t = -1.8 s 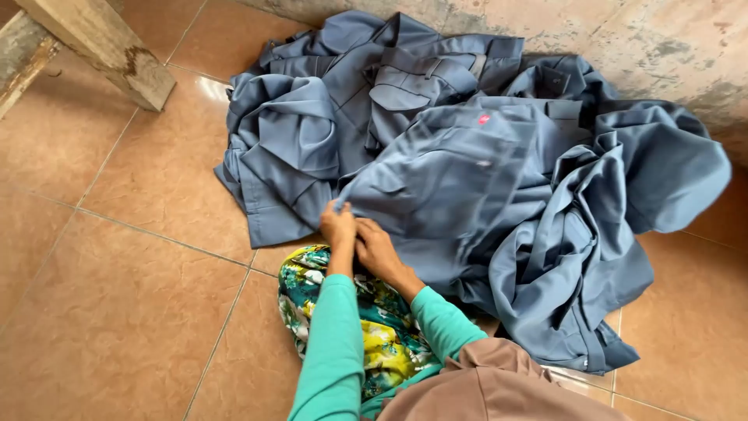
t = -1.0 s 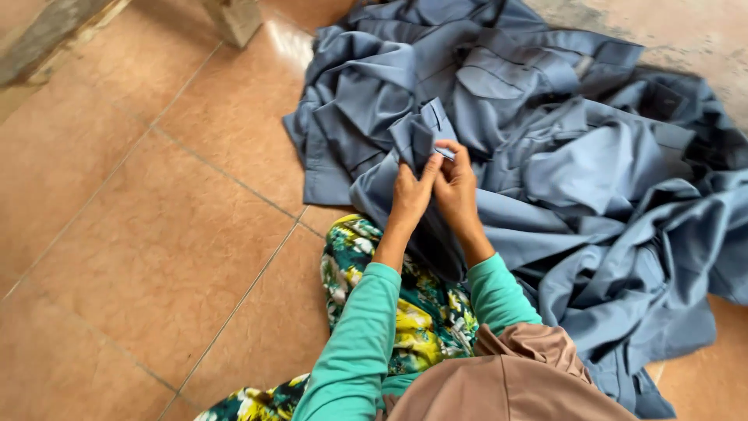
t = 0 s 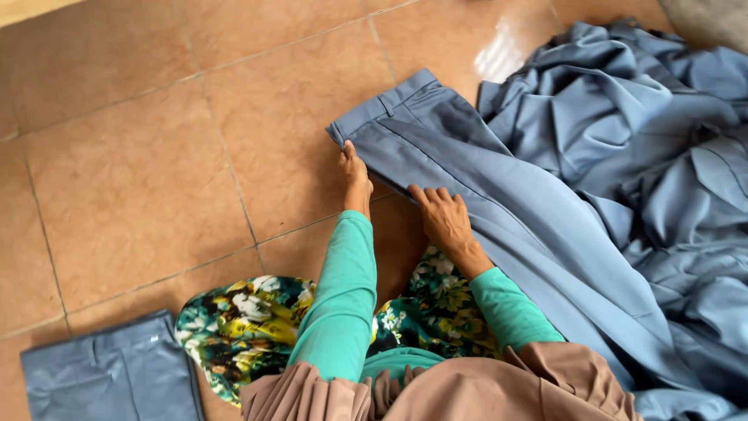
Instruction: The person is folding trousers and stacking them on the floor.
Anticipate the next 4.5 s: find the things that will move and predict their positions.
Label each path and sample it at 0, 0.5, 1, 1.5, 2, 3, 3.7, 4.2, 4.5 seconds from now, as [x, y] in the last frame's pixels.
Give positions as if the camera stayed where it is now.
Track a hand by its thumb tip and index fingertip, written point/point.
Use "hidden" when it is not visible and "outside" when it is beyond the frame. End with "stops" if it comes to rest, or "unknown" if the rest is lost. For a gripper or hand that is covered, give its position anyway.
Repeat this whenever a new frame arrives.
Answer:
blue-grey trousers: [503, 210] [426, 171] [322, 179] [303, 189] [251, 200] [192, 184] [189, 190] [183, 193] [185, 199]
left hand: [347, 141]/[349, 147] [275, 168]/[282, 175] [157, 242]/[174, 246] [289, 218]/[299, 231] [150, 239]/[181, 252] [156, 162]/[187, 178] [115, 169]/[145, 182] [118, 191]/[144, 195] [127, 205]/[155, 207]
right hand: [427, 208]/[414, 190] [379, 196]/[368, 191] [308, 223]/[297, 220] [309, 234]/[309, 224] [344, 241]/[341, 227] [382, 176]/[382, 171] [368, 172]/[362, 166] [304, 212]/[300, 215] [349, 154]/[329, 151]

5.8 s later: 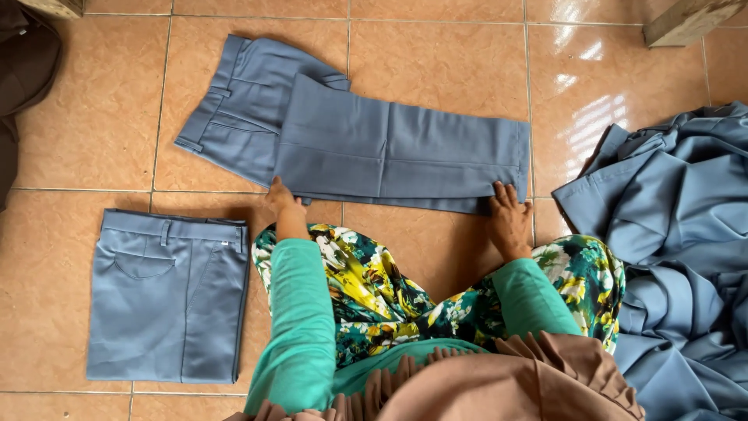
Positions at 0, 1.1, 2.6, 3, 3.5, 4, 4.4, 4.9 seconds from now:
blue-grey trousers: [345, 140] [345, 137] [342, 136] [342, 136] [342, 136] [342, 136] [341, 145] [372, 151]
left hand: [277, 173]/[276, 189] [346, 171]/[342, 178] [411, 143]/[411, 123] [427, 140]/[424, 115] [393, 127]/[382, 106] [400, 169]/[391, 148] [389, 169]/[383, 155] [426, 169]/[416, 162]
right hand: [498, 216]/[490, 199] [497, 217]/[490, 211] [472, 166]/[484, 148] [475, 168]/[486, 150] [478, 170]/[488, 150] [475, 178]/[485, 159] [496, 184]/[527, 178] [562, 159]/[574, 141]

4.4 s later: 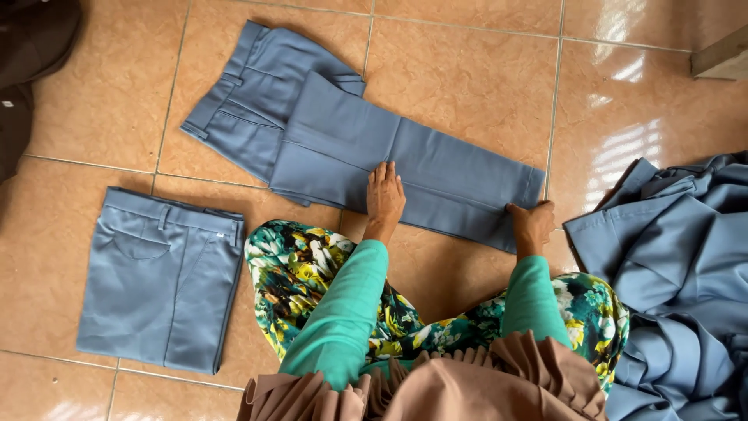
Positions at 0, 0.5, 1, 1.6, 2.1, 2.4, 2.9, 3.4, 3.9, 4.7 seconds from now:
blue-grey trousers: [351, 146] [380, 158] [428, 168] [383, 146] [383, 148] [381, 147] [381, 147] [381, 156] [396, 166] [424, 202]
left hand: [397, 177]/[392, 162] [436, 180]/[426, 172] [541, 214]/[536, 212] [421, 168]/[403, 156] [397, 181]/[385, 162] [449, 185]/[454, 162] [443, 180]/[437, 153] [402, 195]/[397, 170] [408, 211]/[401, 193] [453, 264]/[460, 250]
right hand: [507, 205]/[540, 203] [577, 195]/[594, 176] [588, 185]/[608, 161] [464, 176]/[473, 164] [497, 194]/[498, 183] [454, 170]/[462, 152] [503, 177]/[528, 162] [519, 210]/[541, 190] [540, 222]/[550, 207] [399, 193]/[412, 177]

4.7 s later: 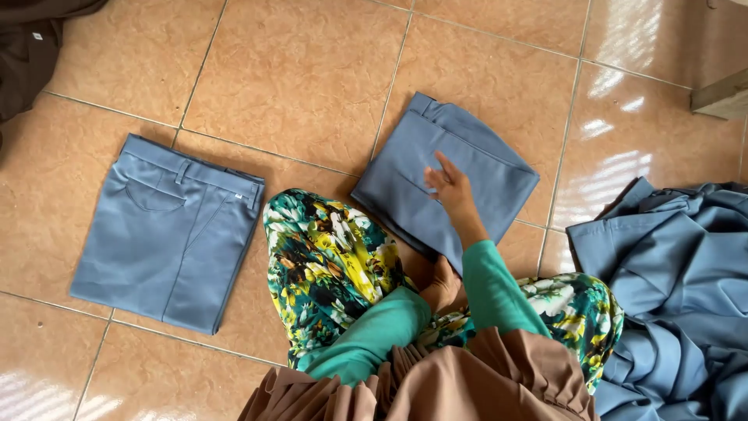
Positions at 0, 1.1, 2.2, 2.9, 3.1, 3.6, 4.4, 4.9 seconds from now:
blue-grey trousers: [446, 181] [470, 180] [468, 176] [466, 181] [470, 184] [420, 192] [456, 153] [456, 167]
left hand: [464, 246]/[470, 235] [431, 183]/[430, 163] [424, 179]/[425, 157] [414, 199]/[383, 180] [422, 205]/[400, 197] [418, 198]/[390, 183] [434, 176]/[431, 181] [415, 182]/[413, 171]
right hand: [426, 168]/[437, 156] [484, 205]/[493, 185] [474, 179]/[488, 158] [494, 207]/[515, 180] [466, 256]/[494, 210] [485, 249]/[463, 217] [500, 209]/[500, 205] [513, 213]/[524, 205]

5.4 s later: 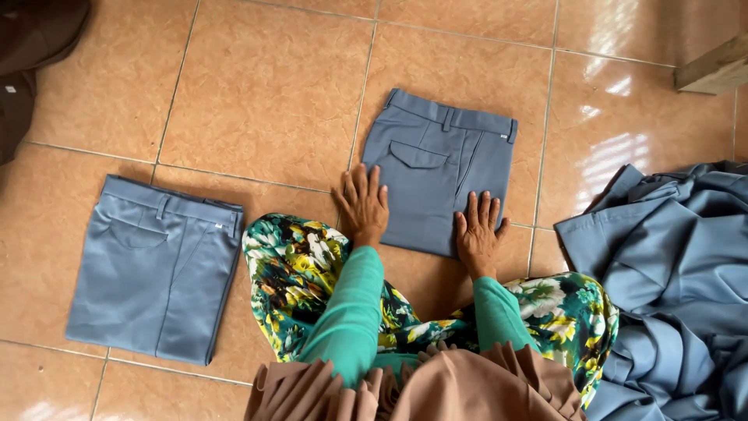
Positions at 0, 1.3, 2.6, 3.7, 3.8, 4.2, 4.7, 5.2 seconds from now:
blue-grey trousers: [436, 173] [436, 173] [437, 203] [167, 271] [174, 272] [171, 274] [162, 273] [162, 273]
left hand: [384, 187]/[376, 167] [351, 225]/[351, 221] [446, 265]/[433, 260] [180, 350]/[170, 346] [190, 350]/[170, 346] [185, 352]/[152, 356] [188, 285]/[153, 276] [203, 259]/[173, 254]
right hand: [459, 215]/[473, 193] [501, 250]/[502, 249] [497, 183]/[504, 184] [202, 233]/[221, 203] [214, 234]/[225, 206] [223, 238]/[226, 209] [195, 260]/[180, 233] [213, 247]/[202, 219]

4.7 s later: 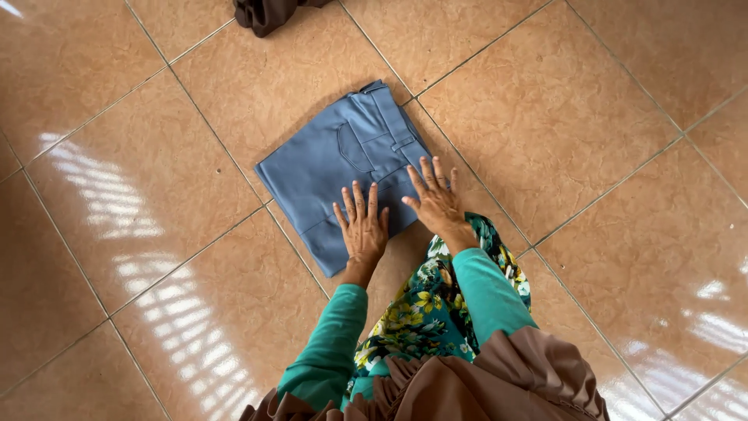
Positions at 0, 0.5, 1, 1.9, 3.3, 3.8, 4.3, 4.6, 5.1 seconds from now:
left hand: [386, 210]/[373, 184] [409, 201]/[392, 178] [519, 204]/[507, 182] outside outside outside outside outside outside
right hand: [404, 196]/[410, 167] [421, 198]/[430, 170] [527, 231]/[552, 212] outside outside outside outside outside outside

